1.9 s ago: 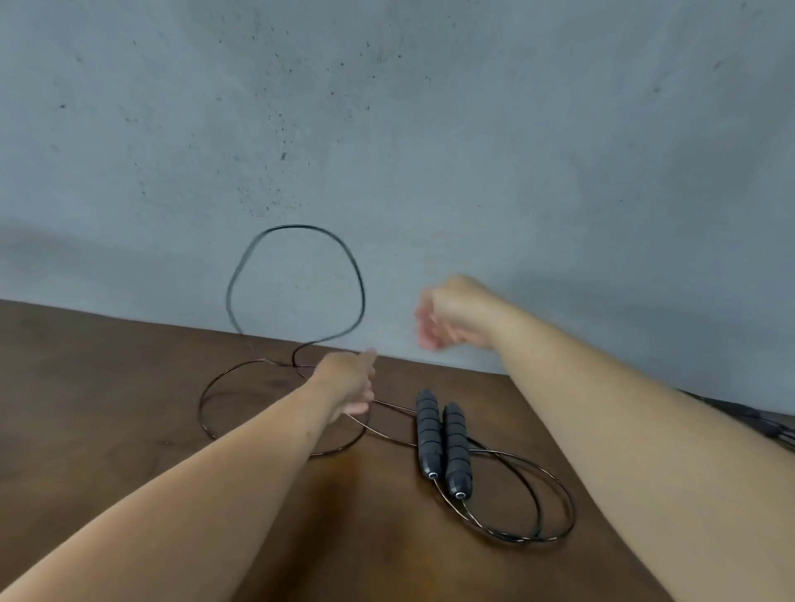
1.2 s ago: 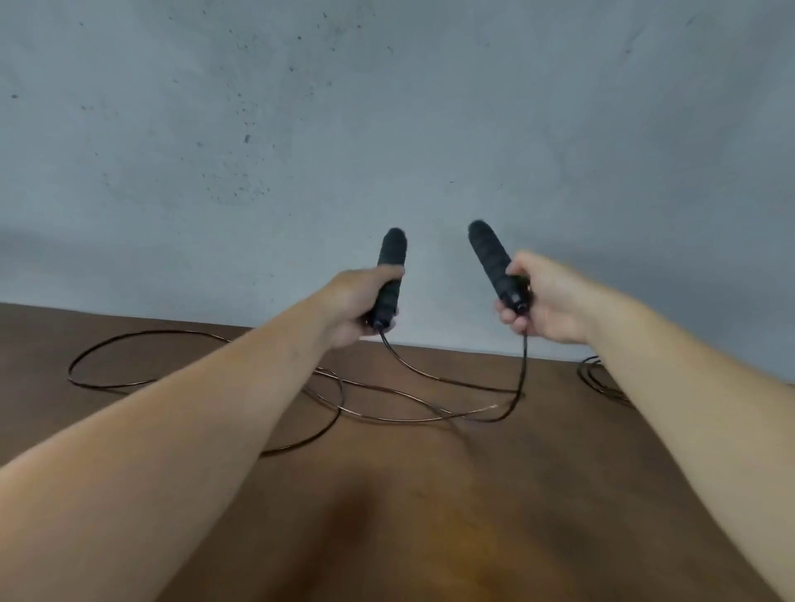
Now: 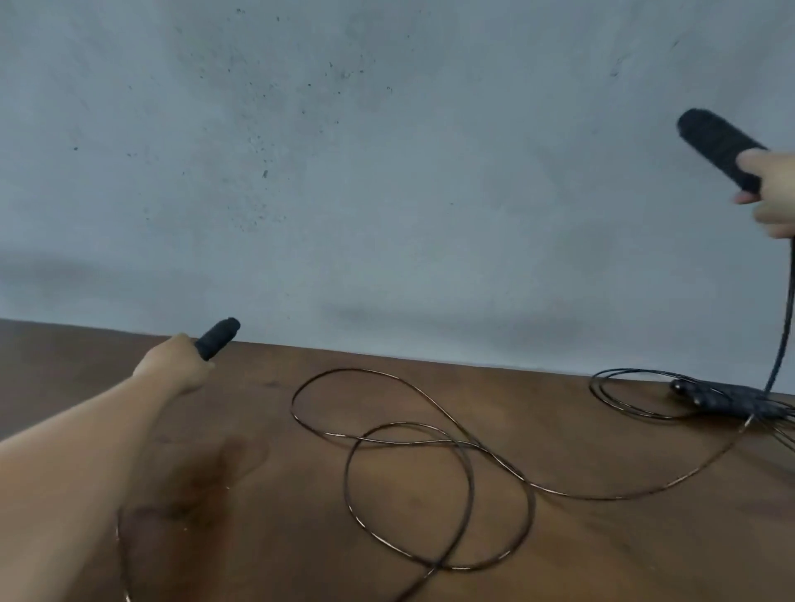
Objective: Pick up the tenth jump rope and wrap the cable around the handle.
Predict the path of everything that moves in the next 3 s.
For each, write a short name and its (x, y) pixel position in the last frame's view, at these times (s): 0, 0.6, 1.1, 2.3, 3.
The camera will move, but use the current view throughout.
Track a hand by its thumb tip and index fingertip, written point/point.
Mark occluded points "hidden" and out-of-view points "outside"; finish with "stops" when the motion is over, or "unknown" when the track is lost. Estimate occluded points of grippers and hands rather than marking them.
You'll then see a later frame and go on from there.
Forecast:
black jump rope with foam handles: (725, 149) (490, 346) (502, 440) (554, 373) (492, 345)
left hand: (208, 362)/(187, 356) (279, 323)/(274, 327) (314, 390)/(279, 380) (405, 289)/(421, 300) (404, 263)/(425, 272)
right hand: (702, 155)/(711, 190) (507, 381)/(510, 376) (536, 490)/(534, 461) (551, 429)/(553, 415) (514, 394)/(514, 375)

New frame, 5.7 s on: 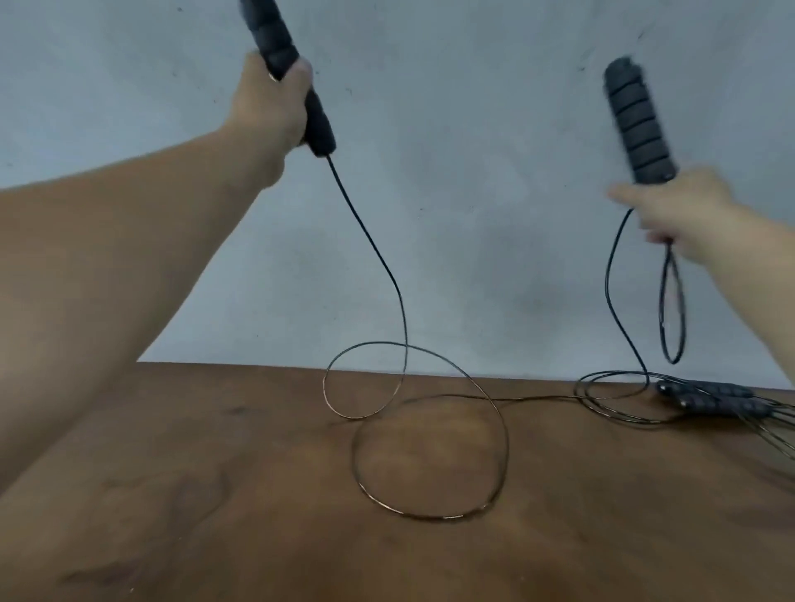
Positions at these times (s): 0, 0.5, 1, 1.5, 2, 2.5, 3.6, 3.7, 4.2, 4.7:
black jump rope with foam handles: (643, 134) (448, 173) (348, 283) (308, 344) (275, 358) (256, 330) (285, 456) (289, 410) (240, 364) (273, 431)
left hand: (303, 64)/(291, 69) (391, 185)/(396, 196) (337, 283)/(352, 285) (273, 373)/(321, 296) (254, 385)/(269, 331) (248, 327)/(273, 347) (253, 485)/(301, 442) (246, 453)/(299, 413) (235, 396)/(234, 349) (236, 471)/(286, 418)
right hand: (613, 185)/(640, 193) (417, 229)/(420, 240) (336, 339)/(332, 344) (304, 383)/(308, 393) (283, 360)/(294, 376) (325, 337)/(306, 353) (281, 396)/(284, 390) (297, 375)/(295, 376) (259, 427)/(258, 457) (285, 384)/(284, 398)

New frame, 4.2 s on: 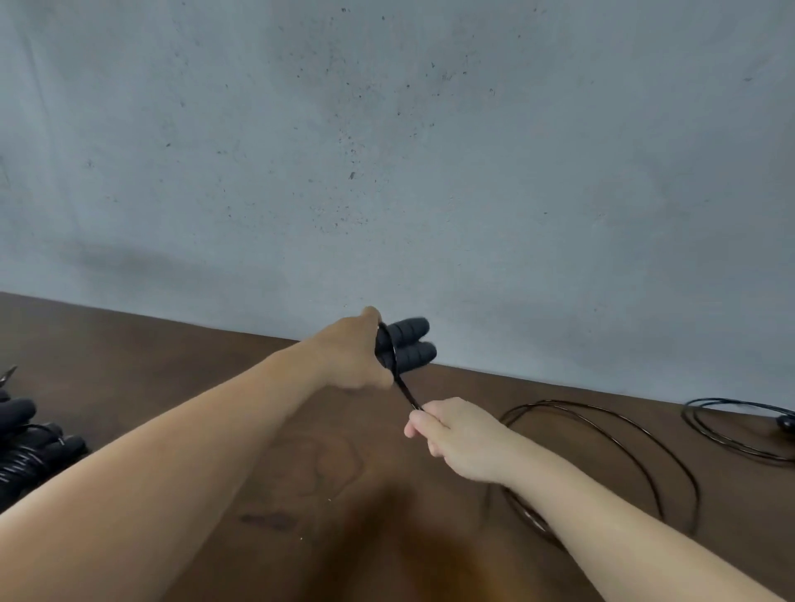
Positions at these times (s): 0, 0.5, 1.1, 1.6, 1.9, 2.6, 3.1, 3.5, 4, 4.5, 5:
black jump rope with foam handles: (393, 346) (449, 413) (407, 397) (461, 446) (445, 374) (446, 453) (437, 324) (393, 328) (453, 417) (459, 377) (373, 324)
left hand: (388, 376)/(381, 332) (431, 446)/(458, 403) (393, 426)/(401, 377) (438, 473)/(457, 432) (450, 404)/(455, 366) (428, 472)/(462, 447) (435, 344)/(448, 333) (398, 358)/(398, 328) (437, 446)/(471, 416) (444, 408)/(488, 386) (381, 332)/(371, 335)
right hand: (415, 408)/(407, 436) (452, 370)/(456, 384) (423, 434)/(439, 453) (458, 399)/(464, 401) (454, 399)/(440, 421) (466, 425)/(490, 410) (449, 367)/(449, 397) (472, 382)/(484, 409) (495, 341)/(520, 352) (505, 372)/(519, 384) (470, 383)/(508, 422)

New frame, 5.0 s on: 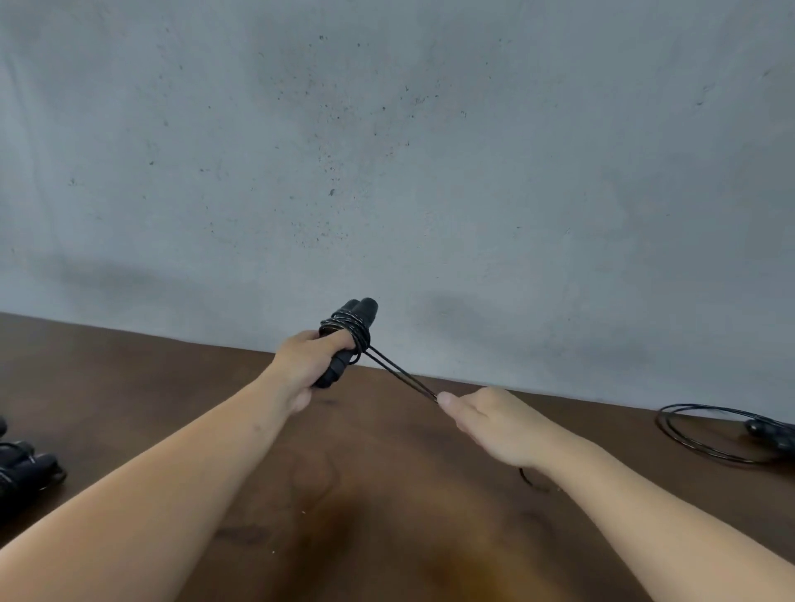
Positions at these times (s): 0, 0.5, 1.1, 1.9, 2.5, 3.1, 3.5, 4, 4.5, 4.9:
black jump rope with foam handles: (347, 336) (428, 421) (445, 373) (439, 421) (438, 416) (430, 419) (414, 416) (385, 400) (394, 395) (394, 394)
left hand: (356, 345)/(345, 348) (415, 446)/(430, 418) (447, 397)/(445, 390) (444, 452)/(444, 411) (470, 437)/(458, 409) (447, 435)/(437, 392) (434, 431)/(424, 389) (401, 413)/(389, 370) (408, 404)/(380, 349) (409, 400)/(382, 342)
right hand: (440, 392)/(476, 430) (431, 362)/(456, 379) (462, 390)/(475, 406) (459, 429)/(455, 428) (459, 420)/(458, 413) (428, 391)/(420, 384) (413, 360)/(417, 383) (409, 377)/(410, 373) (438, 382)/(433, 385) (409, 384)/(405, 383)

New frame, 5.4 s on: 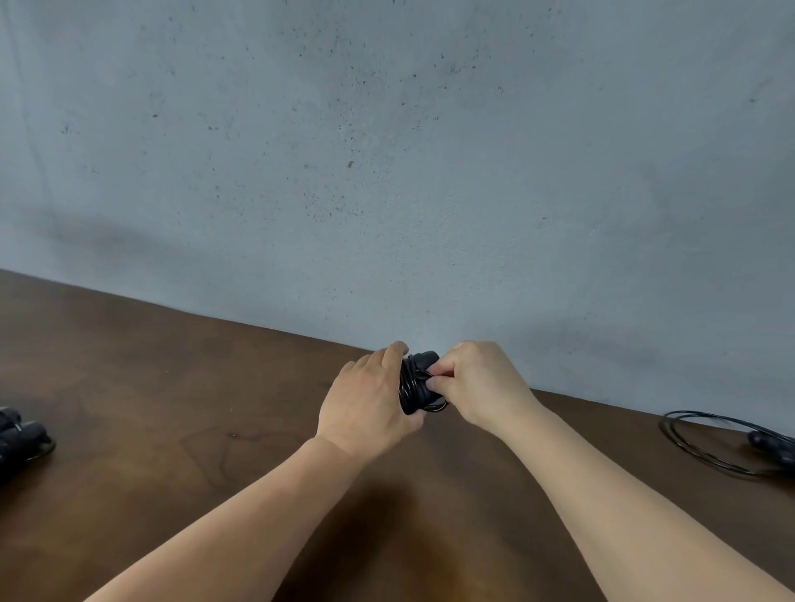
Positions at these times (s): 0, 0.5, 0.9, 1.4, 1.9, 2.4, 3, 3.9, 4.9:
black jump rope with foam handles: (415, 382) (425, 383) (424, 379) (428, 383) (422, 388) (437, 408) (442, 398) (413, 379) outside
left hand: (425, 396)/(407, 347) (433, 400)/(426, 357) (425, 398)/(421, 356) (421, 398)/(415, 356) (423, 399)/(409, 370) (434, 416)/(424, 380) (443, 410)/(428, 377) (404, 344)/(398, 355) (0, 458)/(23, 439)
right hand: (430, 376)/(429, 384) (444, 378)/(448, 384) (438, 367)/(427, 369) (425, 353)/(421, 352) (437, 366)/(431, 374) (450, 384)/(444, 388) (447, 374)/(454, 384) (423, 348)/(409, 363) (90, 459)/(77, 473)

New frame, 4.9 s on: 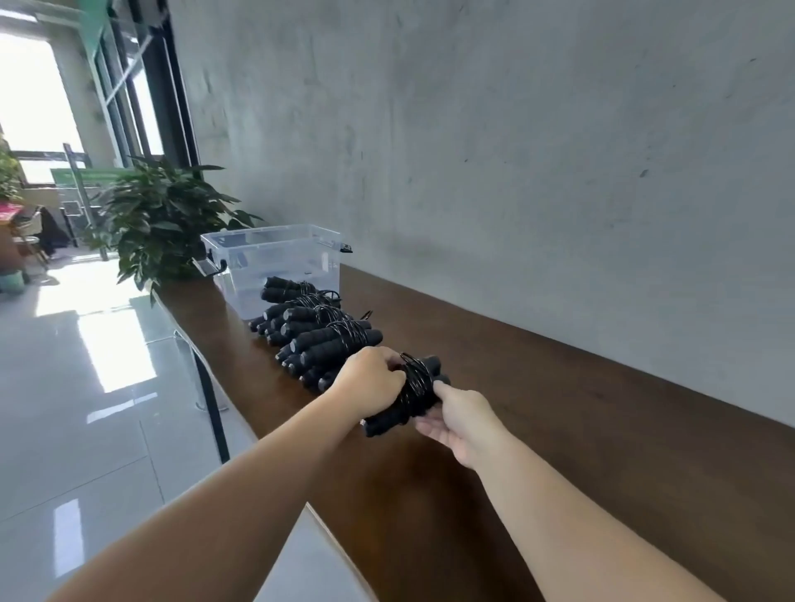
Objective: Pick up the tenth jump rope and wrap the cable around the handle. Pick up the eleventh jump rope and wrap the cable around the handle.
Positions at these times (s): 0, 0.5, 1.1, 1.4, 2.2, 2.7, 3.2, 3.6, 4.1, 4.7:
black jump rope with foam handles: (409, 392) (378, 388) (370, 398) (370, 398) hidden hidden hidden hidden hidden hidden
left hand: (402, 371)/(407, 366) (386, 373)/(383, 363) (398, 354)/(388, 367) (504, 369)/(482, 380) unknown
right hand: (434, 389)/(425, 396) (420, 390)/(416, 403) (427, 379)/(424, 395) (526, 372)/(523, 402) unknown

